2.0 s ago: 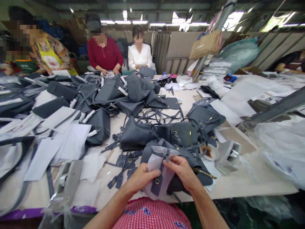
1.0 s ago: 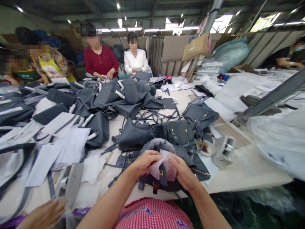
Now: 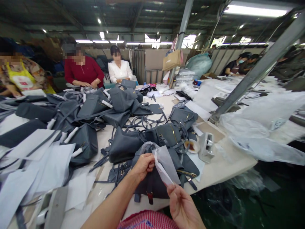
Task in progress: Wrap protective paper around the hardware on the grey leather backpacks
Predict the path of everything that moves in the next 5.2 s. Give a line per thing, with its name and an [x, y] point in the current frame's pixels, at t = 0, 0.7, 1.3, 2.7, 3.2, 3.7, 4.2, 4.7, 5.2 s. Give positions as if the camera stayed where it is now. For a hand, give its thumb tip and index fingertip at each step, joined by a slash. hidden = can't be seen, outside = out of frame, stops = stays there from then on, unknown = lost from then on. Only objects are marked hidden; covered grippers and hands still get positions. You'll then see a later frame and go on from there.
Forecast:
grey leather backpack: [152, 173] [151, 175] [150, 179] [150, 181] [146, 182] [148, 182] [150, 182] [150, 183] [147, 182]
white protective paper sheet: [166, 167] [163, 168] [164, 172] [156, 179] [151, 177] [148, 187] [153, 181] [152, 184] [146, 184]
left hand: [158, 157]/[151, 161] [156, 159]/[152, 161] [156, 160]/[151, 163] [156, 163]/[156, 162] [149, 170]/[150, 162] [150, 170]/[152, 171] [152, 165]/[151, 164] [152, 161]/[154, 159] [148, 174]/[150, 165]
right hand: [173, 186]/[169, 187] [168, 174]/[171, 164] [175, 171]/[171, 161] [158, 192]/[155, 187] [156, 190]/[150, 182] [157, 169]/[155, 172] [149, 197]/[157, 183] [158, 202]/[151, 190] [149, 201]/[145, 187]

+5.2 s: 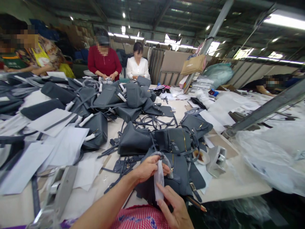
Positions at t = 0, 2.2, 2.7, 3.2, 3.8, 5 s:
grey leather backpack: [161, 179] hidden hidden [174, 175] [171, 179] [169, 179]
white protective paper sheet: [159, 181] hidden hidden [163, 182] [151, 180] [148, 195]
right hand: [161, 198]/[157, 184] [208, 156]/[202, 157] unknown

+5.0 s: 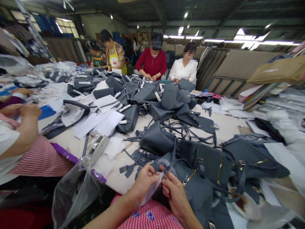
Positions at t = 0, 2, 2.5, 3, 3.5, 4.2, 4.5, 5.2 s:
grey leather backpack: [179, 190] [166, 86] [155, 93] stops
white protective paper sheet: [152, 188] [158, 86] hidden hidden hidden hidden hidden hidden
grey leather backpack: [157, 139] [157, 139] [163, 141] [163, 139] [151, 138] [158, 167] [158, 165] [158, 163]
left hand: [161, 179]/[153, 174] [158, 94]/[152, 85] [157, 130]/[153, 129] [147, 128]/[147, 127] [128, 120]/[130, 116] [152, 162]/[155, 164] [158, 167]/[157, 167] [132, 164]/[135, 164]

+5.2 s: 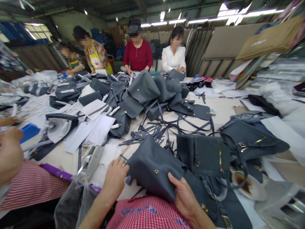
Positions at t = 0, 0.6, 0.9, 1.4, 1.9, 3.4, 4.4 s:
grey leather backpack: [155, 169] [159, 164] [159, 162] [156, 158] [152, 159] [151, 167] [152, 166]
left hand: [126, 176]/[130, 174] [157, 168]/[164, 168] [161, 155]/[160, 158] [163, 147]/[161, 150] [150, 164]/[153, 163] [149, 206]/[154, 203] [151, 200]/[152, 205]
right hand: [170, 172]/[168, 166] [185, 178]/[175, 174] [190, 187]/[183, 186] [172, 175]/[169, 180] [163, 180]/[166, 183] [155, 193]/[158, 196] [155, 198]/[159, 201]

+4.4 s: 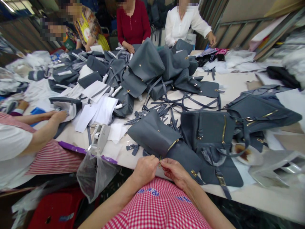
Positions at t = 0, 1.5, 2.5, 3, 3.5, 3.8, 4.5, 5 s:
grey leather backpack: [156, 138] [157, 138] [157, 137] [157, 136] [158, 137] [157, 135] [156, 137] [162, 144]
left hand: [156, 164]/[157, 168] [155, 170]/[151, 173] [155, 156]/[155, 167] [157, 157]/[152, 165] [164, 163]/[167, 166] [172, 162]/[175, 165] [176, 152]/[173, 153] [168, 140]/[165, 141]
right hand: [159, 162]/[163, 164] [158, 161]/[161, 163] [157, 160]/[161, 163] [157, 160]/[160, 163] [189, 178]/[196, 189] [188, 174]/[190, 174] [173, 167]/[165, 161] [193, 172]/[182, 182]

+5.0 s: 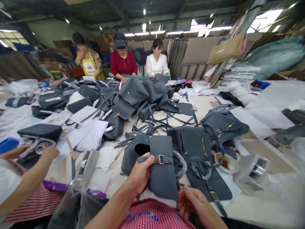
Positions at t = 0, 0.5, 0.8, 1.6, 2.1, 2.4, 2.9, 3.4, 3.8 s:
left hand: [156, 157]/[154, 159] [152, 165]/[157, 164] [142, 169]/[139, 170] [162, 178]/[149, 174] [156, 176]/[149, 172] [156, 171]/[151, 171] [160, 175]/[153, 174] [152, 166]/[152, 172] [153, 165]/[152, 172]

